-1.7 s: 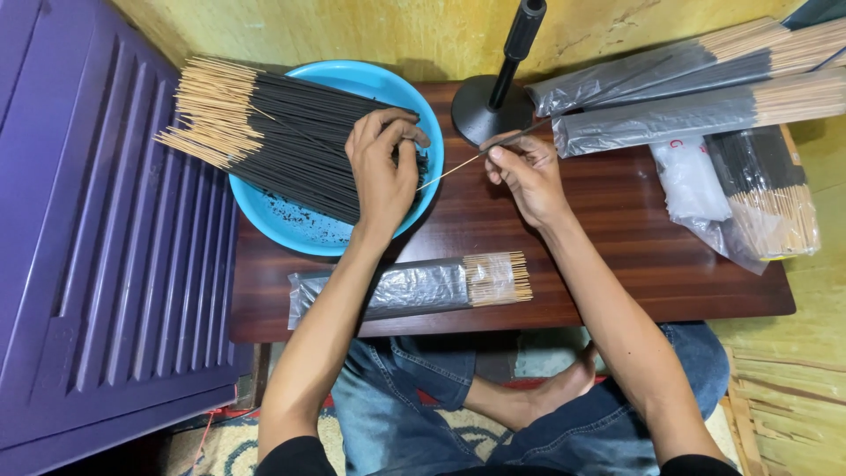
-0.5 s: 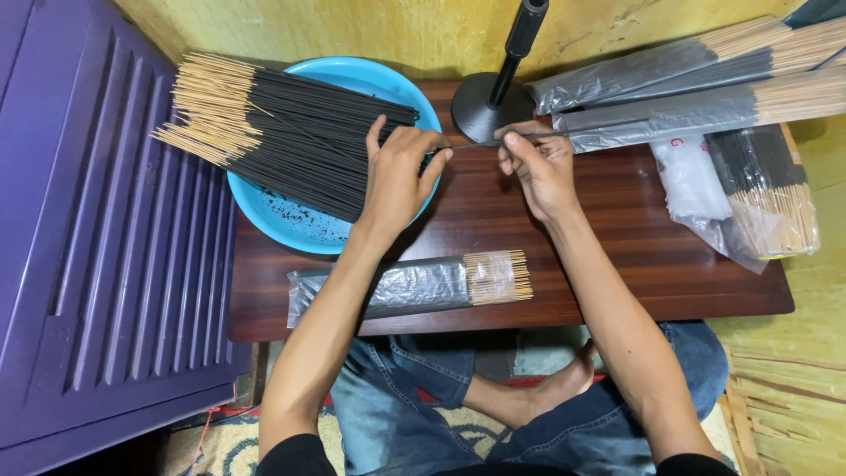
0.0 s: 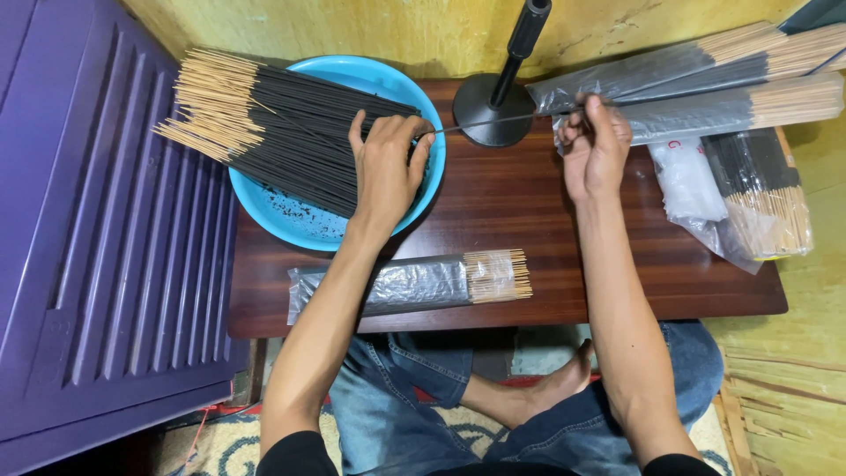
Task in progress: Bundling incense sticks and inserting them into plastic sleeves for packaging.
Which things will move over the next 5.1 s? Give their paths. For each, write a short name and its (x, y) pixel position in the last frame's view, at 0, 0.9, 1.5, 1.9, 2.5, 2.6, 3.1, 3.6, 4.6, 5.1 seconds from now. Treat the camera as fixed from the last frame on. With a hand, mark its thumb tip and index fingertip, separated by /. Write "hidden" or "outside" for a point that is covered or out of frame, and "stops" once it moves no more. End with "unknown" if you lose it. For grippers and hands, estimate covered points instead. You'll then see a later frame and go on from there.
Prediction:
black incense stick: (518, 118) (526, 136) (512, 179) (505, 176) (490, 159) (481, 134) (454, 123) (400, 127) (399, 131) (417, 117)
left hand: (432, 138)/(432, 134) (484, 189)/(490, 183) (482, 213)/(492, 208) (486, 206)/(496, 205) (484, 184)/(493, 182) (476, 167)/(485, 160) (468, 150)/(478, 137) (328, 97)/(356, 97) (443, 134)/(442, 135) (348, 103)/(382, 106)
right hand: (596, 97)/(586, 101) (518, 141)/(512, 143) (611, 98)/(586, 106) (534, 136)/(516, 138) (580, 108)/(544, 120) (529, 142)/(504, 154) (479, 202)/(472, 197) (494, 162)/(487, 166) (494, 150)/(487, 151) (518, 132)/(511, 129)

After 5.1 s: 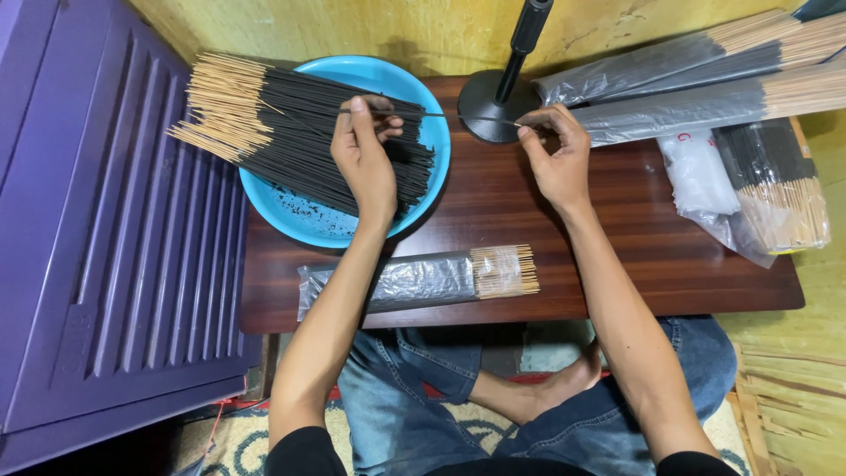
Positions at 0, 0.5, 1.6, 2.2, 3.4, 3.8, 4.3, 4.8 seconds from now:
black incense stick: (420, 114) (420, 148) (429, 113) (421, 117) (413, 125) (408, 119) (418, 134) (411, 120)
left hand: (352, 101)/(385, 103) (474, 154)/(472, 142) (404, 109)/(397, 100) (327, 101)/(332, 82) (346, 99)/(378, 102) (376, 116)/(400, 88) (474, 153)/(468, 142) (339, 97)/(361, 100)
right hand: (522, 128)/(515, 124) (491, 148)/(488, 144) (522, 130)/(517, 127) (511, 140)/(509, 133) (506, 142)/(496, 145) (499, 150)/(493, 145) (486, 156)/(475, 158) (508, 140)/(500, 147)

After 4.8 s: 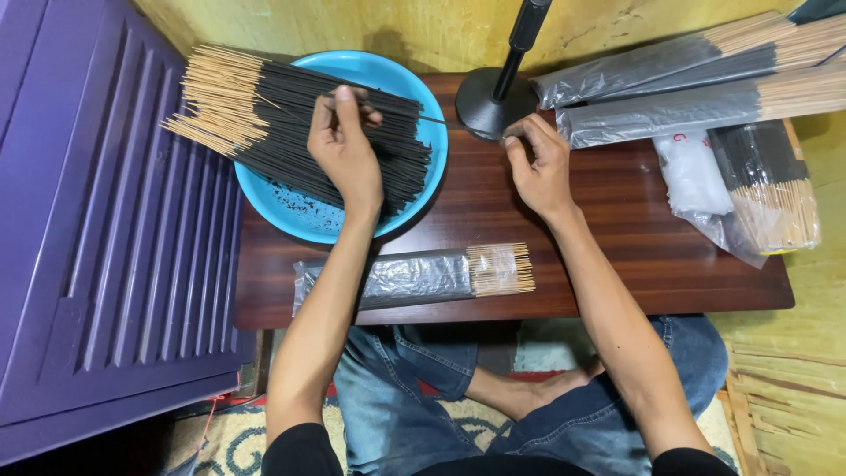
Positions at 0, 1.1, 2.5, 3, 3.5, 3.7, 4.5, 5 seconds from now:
black incense stick: (412, 115) (399, 112) (517, 251) (502, 254) (441, 254) (457, 255) hidden hidden
left hand: (340, 91)/(362, 94) (428, 115)/(433, 117) (449, 312)/(443, 250) (449, 314)/(441, 250) (454, 310)/(448, 253) stops
right hand: (510, 136)/(501, 143) (490, 155)/(484, 147) (581, 253)/(577, 246) (618, 262)/(616, 248) (543, 250)/(542, 240) (563, 252)/(562, 244) (552, 250)/(569, 242) (537, 262)/(555, 247)

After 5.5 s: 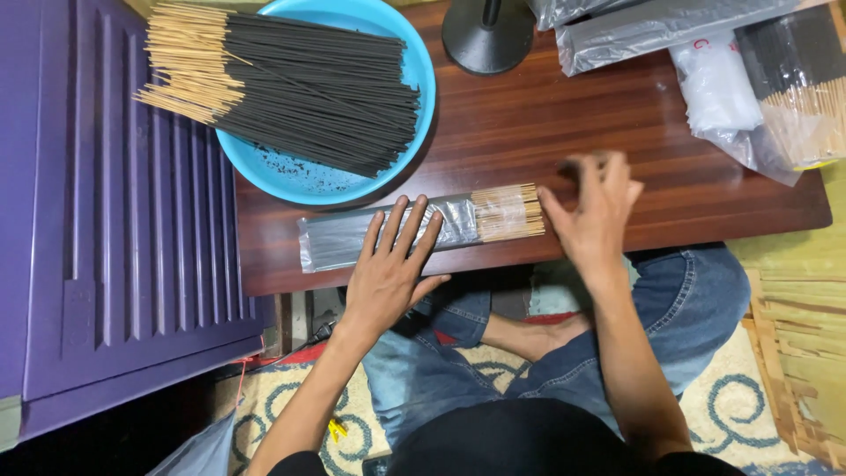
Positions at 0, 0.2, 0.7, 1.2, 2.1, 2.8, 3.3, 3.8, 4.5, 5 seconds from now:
black incense stick: hidden hidden hidden hidden hidden outside outside outside outside (443, 20)
left hand: (451, 273)/(441, 212) (450, 274)/(440, 211) (451, 273)/(440, 211) (459, 273)/(448, 207) (411, 274)/(366, 203) (416, 268)/(399, 217) outside (471, 44)/(462, 43) (468, 45)/(462, 56) (462, 39)/(460, 56)
right hand: (537, 191)/(560, 166) (548, 181)/(581, 157) (533, 185)/(550, 164) (459, 242)/(473, 184) (249, 60)/(247, 50) outside outside (481, 68)/(479, 55) (473, 67)/(475, 62) (474, 73)/(478, 83)

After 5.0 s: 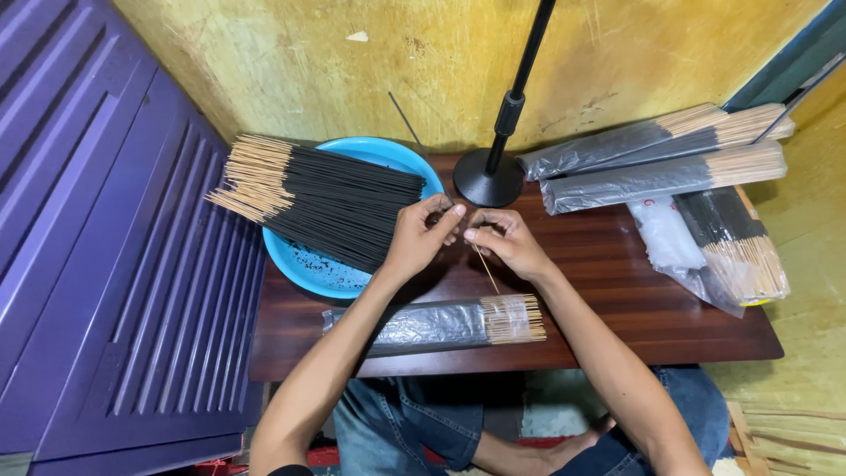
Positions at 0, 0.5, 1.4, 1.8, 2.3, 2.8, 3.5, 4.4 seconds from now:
black incense stick: (446, 196) (451, 200) (461, 252) (457, 263) (459, 272) (500, 208) (492, 222) (472, 261)
left hand: (459, 210)/(457, 220) (461, 213)/(460, 221) (453, 207)/(456, 227) (441, 201)/(447, 224) (438, 203)/(452, 228) (474, 262)/(467, 250) (473, 269)/(475, 267) (472, 256)/(481, 257)
right hand: (467, 233)/(470, 239) (467, 237)/(468, 245) (468, 280)/(465, 284) (469, 297)/(469, 301) (465, 292)/(464, 297) (488, 217)/(486, 228) (490, 214)/(487, 222) (495, 215)/(484, 221)

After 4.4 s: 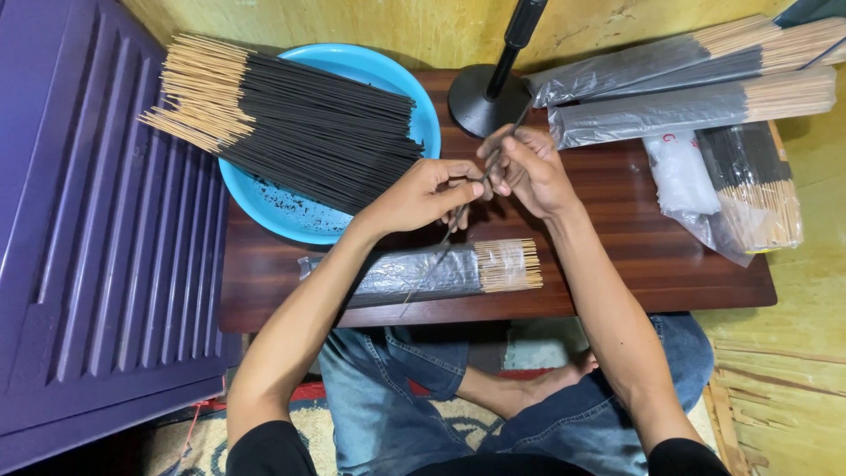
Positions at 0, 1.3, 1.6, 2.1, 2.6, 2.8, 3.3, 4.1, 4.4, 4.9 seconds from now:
black incense stick: (476, 196) (558, 129) (565, 110) (528, 137) (521, 153) (519, 154) (518, 152) (462, 148) (427, 115) (390, 98)
left hand: (478, 191)/(487, 192) (466, 170)/(474, 180) (466, 177)/(476, 184) (469, 179)/(475, 193) (470, 186)/(474, 199) (472, 188)/(475, 199) (470, 186)/(474, 199) (462, 159)/(471, 164) (435, 127)/(440, 116) (429, 123)/(429, 121)
right hand: (506, 140)/(491, 148) (517, 123)/(505, 140) (554, 104)/(544, 113) (600, 95)/(567, 100) (628, 97)/(581, 103) (630, 100)/(570, 105) (636, 105)/(574, 98) (554, 109)/(501, 133) (477, 167)/(454, 171) (476, 161)/(476, 160)

